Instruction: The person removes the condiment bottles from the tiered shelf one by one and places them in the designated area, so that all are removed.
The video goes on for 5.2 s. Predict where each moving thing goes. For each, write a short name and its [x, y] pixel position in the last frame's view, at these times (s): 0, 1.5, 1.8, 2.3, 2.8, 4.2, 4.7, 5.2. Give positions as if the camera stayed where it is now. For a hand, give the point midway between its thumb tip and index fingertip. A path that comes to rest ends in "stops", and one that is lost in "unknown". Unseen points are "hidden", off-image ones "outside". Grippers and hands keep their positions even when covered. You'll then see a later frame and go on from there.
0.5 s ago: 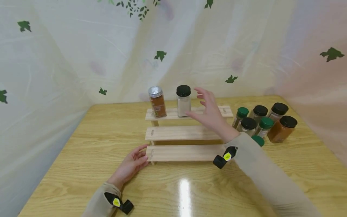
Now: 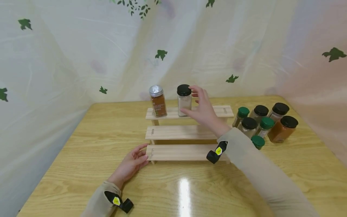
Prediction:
black-lidded jar of white powder: [184, 101] [183, 100] [185, 102] [187, 105] [190, 110] [246, 133] [287, 132] [284, 140]
right hand: [185, 98] [182, 99] [184, 100] [186, 103] [189, 108] [249, 134] [291, 134] [285, 138]

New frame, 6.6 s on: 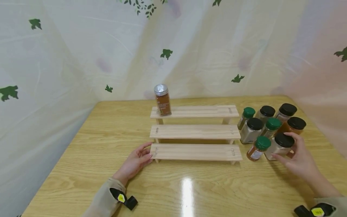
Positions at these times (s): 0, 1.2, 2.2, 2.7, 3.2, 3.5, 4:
right hand: [281, 143] [283, 140] [273, 129] [231, 113] [194, 107] [179, 104] [166, 99]

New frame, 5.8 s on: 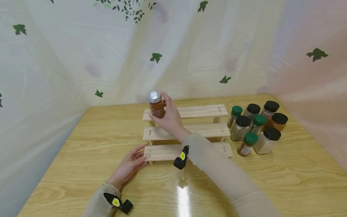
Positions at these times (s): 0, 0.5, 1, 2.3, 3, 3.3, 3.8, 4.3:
silver-lidded jar of brown spice: [157, 105] [163, 111] [180, 118] [307, 133] [294, 140] [290, 142] stops
right hand: [155, 104] [161, 110] [180, 118] [309, 130] unknown

